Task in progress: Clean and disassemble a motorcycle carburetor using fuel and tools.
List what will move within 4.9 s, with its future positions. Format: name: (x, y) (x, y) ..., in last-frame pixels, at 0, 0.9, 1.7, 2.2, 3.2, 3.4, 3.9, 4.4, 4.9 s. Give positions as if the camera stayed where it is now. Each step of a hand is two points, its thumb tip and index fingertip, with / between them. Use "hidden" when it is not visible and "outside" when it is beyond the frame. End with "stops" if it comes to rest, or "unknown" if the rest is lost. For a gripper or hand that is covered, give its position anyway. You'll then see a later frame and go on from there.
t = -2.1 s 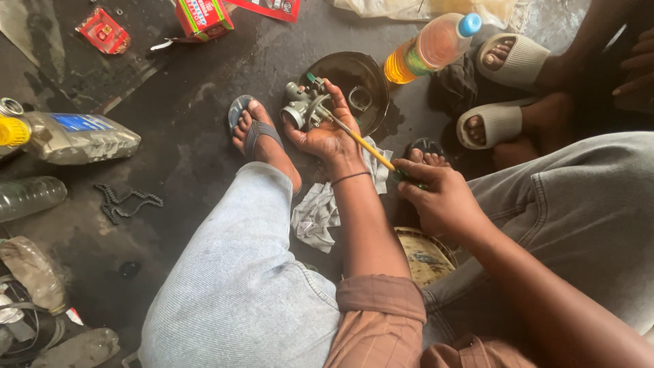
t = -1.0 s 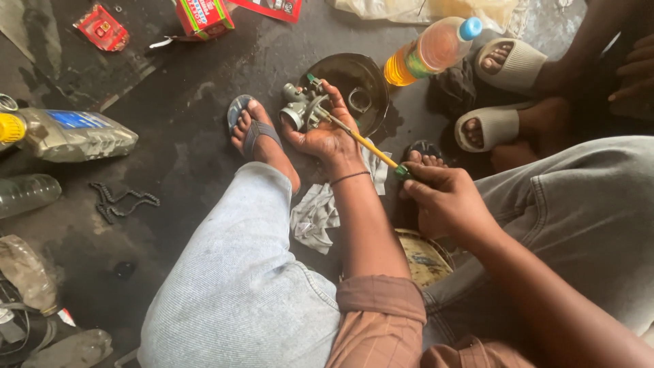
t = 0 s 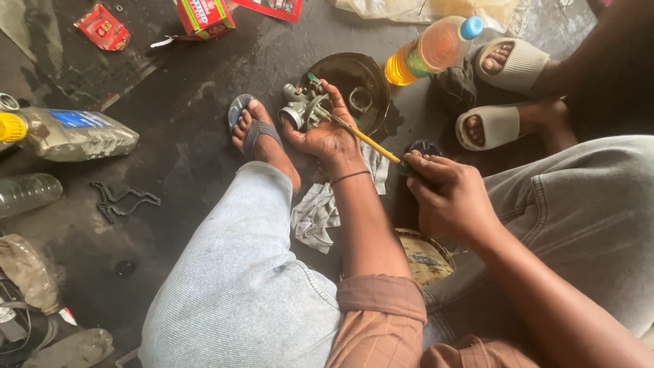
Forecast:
grey metal carburetor body: (305, 106) (306, 106) (304, 106) (305, 106) (311, 101) (315, 97) (319, 96) stops
yellow screwdriver with green handle: (386, 153) (389, 153) (386, 157) (384, 156) (385, 156) (385, 159) (382, 151) (372, 117) (366, 116)
left hand: (282, 114)/(291, 91) (284, 113)/(293, 91) (283, 112)/(292, 91) (282, 114)/(291, 93) (291, 107)/(302, 83) (296, 105)/(307, 78) (300, 102)/(311, 79) (304, 101)/(335, 81) (297, 105)/(324, 84)
right hand: (413, 182)/(409, 155) (418, 180)/(411, 156) (415, 187)/(410, 161) (412, 189)/(407, 163) (403, 177)/(409, 163) (389, 157)/(388, 174) (378, 161)/(394, 160) (351, 111)/(352, 119) (348, 117)/(351, 120)

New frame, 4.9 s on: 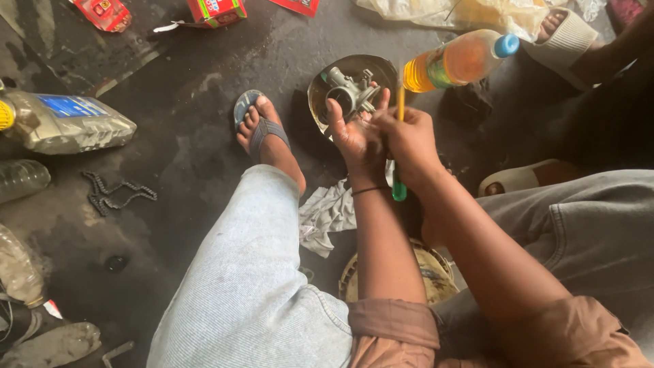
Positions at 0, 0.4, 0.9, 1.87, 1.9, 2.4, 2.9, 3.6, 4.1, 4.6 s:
grey metal carburetor body: (352, 93) (351, 94) (349, 98) (334, 103) (334, 104) (319, 110) (313, 121) (334, 118) (364, 110) (384, 111)
yellow screwdriver with green handle: (400, 123) (399, 125) (395, 126) (387, 125) (387, 126) (397, 133) (393, 180) stops
plastic fuel bottle with blue cap: (458, 62) (458, 62) (458, 62) (458, 62) (458, 62) (458, 62) (458, 62) (446, 79) outside outside
left hand: (324, 102)/(352, 81) (326, 103)/(363, 85) (325, 106)/(352, 87) (310, 115)/(330, 92) (310, 115)/(331, 92) (296, 121)/(310, 101) (289, 122)/(300, 110) (297, 119)/(320, 102) (329, 108)/(339, 93) (363, 105)/(367, 93)
right hand: (377, 120)/(379, 123) (378, 120)/(377, 125) (375, 116)/(376, 124) (363, 121)/(366, 121) (364, 121)/(367, 121) (373, 131)/(374, 130) (399, 162)/(414, 150) (476, 70)/(450, 56) (550, 123)/outside (538, 147)/outside

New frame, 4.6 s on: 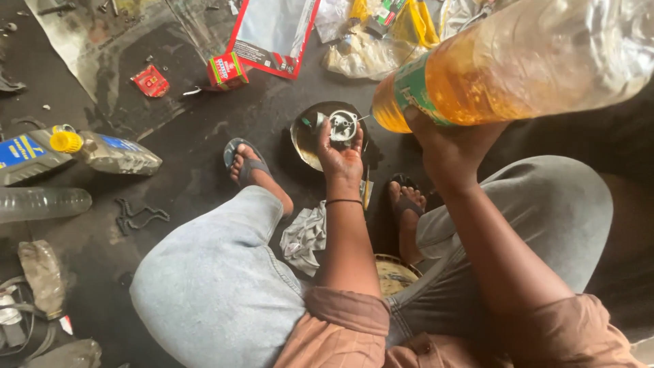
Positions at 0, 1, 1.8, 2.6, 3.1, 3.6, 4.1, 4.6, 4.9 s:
grey metal carburetor body: (341, 127) (347, 127) (336, 126) (342, 123) (339, 132) (347, 127) (355, 134) (354, 127) (352, 123)
plastic fuel bottle with blue cap: (506, 70) (504, 76) (507, 101) (505, 110) (496, 81) (466, 93) (471, 101) (478, 102) (466, 104)
left hand: (324, 121)/(329, 117) (331, 120)/(335, 116) (314, 124)/(335, 117) (312, 124)/(351, 113) (322, 131)/(336, 118) (338, 133)/(336, 112) (326, 135)/(349, 118) (327, 122)/(343, 118) (337, 116)/(340, 115)
right hand: (416, 113)/(481, 85) (411, 122)/(453, 90) (409, 139)/(446, 104) (414, 138)/(451, 111) (425, 116)/(479, 89) (434, 121)/(497, 93) (445, 121)/(494, 97) (449, 117)/(512, 95) (428, 127)/(478, 98)

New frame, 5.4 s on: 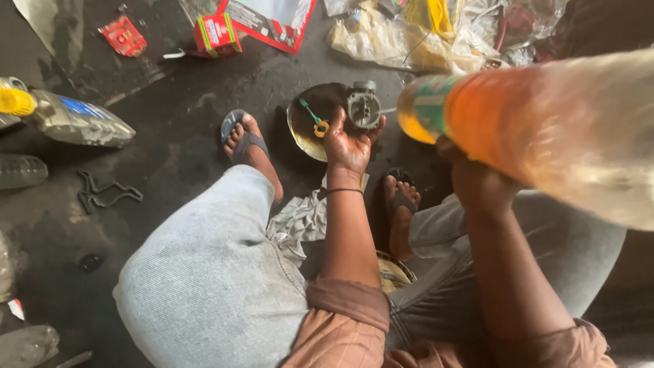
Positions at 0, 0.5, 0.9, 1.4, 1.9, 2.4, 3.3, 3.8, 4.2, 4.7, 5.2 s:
grey metal carburetor body: (363, 107) (371, 107) (372, 107) (363, 121) (355, 112) (350, 124) (367, 133) (370, 136) (372, 138) (337, 127) (326, 129)
plastic fuel bottle with blue cap: hidden hidden hidden hidden (514, 131) (557, 134) (568, 132) (552, 117) (522, 107) (407, 92) (385, 112)
left hand: (340, 108)/(349, 100) (353, 108)/(353, 100) (354, 111)/(354, 100) (347, 110)/(361, 110) (341, 112)/(356, 105) (339, 123)/(362, 115) (351, 128)/(382, 126) (350, 129)/(380, 133) (349, 127)/(384, 135) (316, 123)/(341, 118) (312, 135)/(307, 127)
right hand: (444, 140)/(486, 111) (447, 138)/(478, 117) (448, 137)/(482, 116) (439, 147)/(465, 126) (458, 140)/(488, 121) (477, 149)/(512, 130) (492, 148)/(542, 126) (489, 140)/(547, 113) (477, 135)/(523, 103) (453, 93)/(430, 88) (424, 133)/(406, 135)

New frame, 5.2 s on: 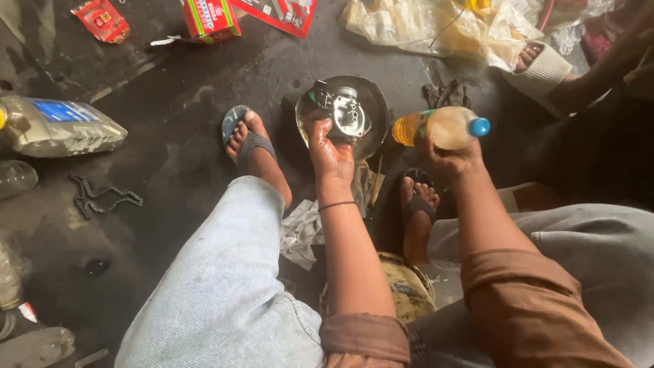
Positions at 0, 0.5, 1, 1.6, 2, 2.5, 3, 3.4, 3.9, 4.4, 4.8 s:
grey metal carburetor body: (344, 112) (344, 114) (345, 111) (340, 109) (329, 110) (322, 106) (304, 104) (317, 97) (308, 99) (323, 90) (330, 97)
plastic fuel bottle with blue cap: (439, 129) (466, 146) stops
left hand: (329, 120)/(323, 109) (325, 125)/(330, 102) (329, 134)/(345, 123) (322, 128)/(333, 106) (309, 126)/(319, 102) (301, 122)/(301, 98) (290, 126)/(283, 98) (300, 116)/(292, 97) (292, 120)/(290, 97) (308, 112)/(299, 89) (315, 115)/(303, 88)
right hand: (454, 114)/(433, 116) (454, 145)/(432, 144) (350, 150)/(356, 133) (350, 143)/(356, 137) (352, 144)/(353, 130) (362, 131)/(358, 119) (438, 78)/(452, 26) (349, 119)/(347, 111) (439, 47)/(445, 63) (340, 123)/(343, 111) (363, 124)/(361, 114)

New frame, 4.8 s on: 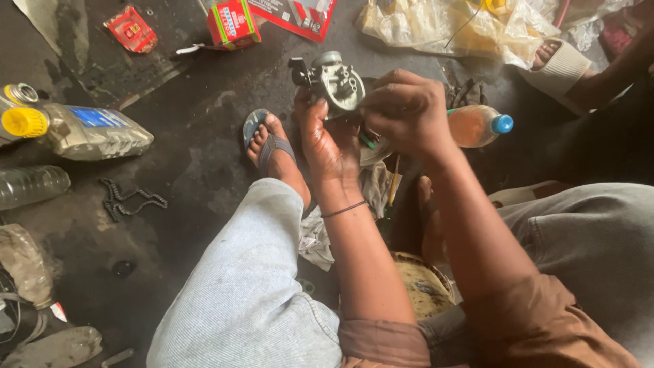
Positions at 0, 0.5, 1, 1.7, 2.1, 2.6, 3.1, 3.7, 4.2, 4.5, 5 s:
grey metal carburetor body: (336, 85) (345, 107) (362, 108) (356, 106) (360, 110) (361, 111) (369, 106) (362, 111) (358, 108) (357, 106) (349, 107)
left hand: (321, 104)/(309, 77) (317, 111)/(321, 100) (339, 108)/(352, 86) (329, 109)/(338, 86) (338, 115)/(348, 86) (333, 114)/(342, 87) (354, 112)/(363, 84) (333, 116)/(340, 84) (327, 114)/(332, 78) (329, 113)/(340, 75) (319, 112)/(324, 73)
right hand: (369, 112)/(367, 102) (392, 90)/(397, 56) (377, 115)/(366, 102) (388, 89)/(392, 67) (377, 110)/(373, 100) (464, 70)/(470, 30) (383, 115)/(381, 100) (458, 63)/(457, 69) (386, 99)/(386, 101) (380, 105)/(385, 108) (381, 111)/(379, 110)

